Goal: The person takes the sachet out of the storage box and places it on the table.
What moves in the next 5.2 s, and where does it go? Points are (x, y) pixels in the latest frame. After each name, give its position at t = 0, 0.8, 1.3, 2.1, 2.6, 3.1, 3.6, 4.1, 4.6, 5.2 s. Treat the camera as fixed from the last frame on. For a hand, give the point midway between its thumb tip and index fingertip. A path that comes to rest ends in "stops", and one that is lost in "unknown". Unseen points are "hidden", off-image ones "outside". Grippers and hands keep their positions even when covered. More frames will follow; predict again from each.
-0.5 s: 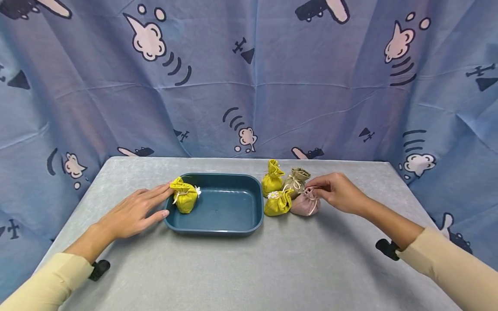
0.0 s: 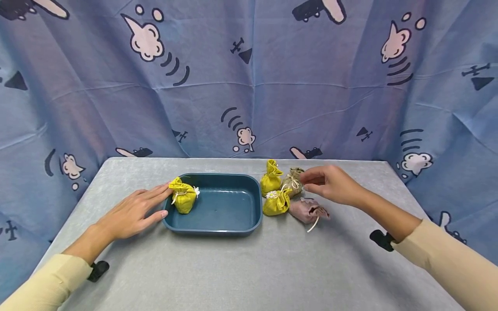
yellow drawstring sachet: (184, 198) (184, 198) (184, 198) (184, 198) (184, 198) (184, 198) (184, 198) (184, 199) (188, 199) (200, 193)
right hand: (309, 184) (270, 175) (242, 177) (209, 179) (196, 181) (187, 181) (182, 186) (185, 187) (189, 184) (201, 178)

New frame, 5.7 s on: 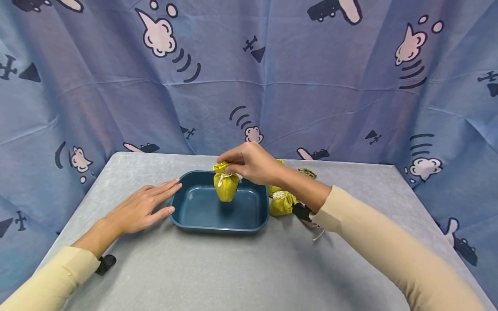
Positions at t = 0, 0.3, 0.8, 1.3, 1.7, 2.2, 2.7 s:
yellow drawstring sachet: (226, 184) (239, 178) (280, 172) (310, 173) (331, 176) (334, 187) (329, 190)
right hand: (229, 168) (245, 161) (290, 155) (326, 154) (347, 159) (349, 172) (343, 176)

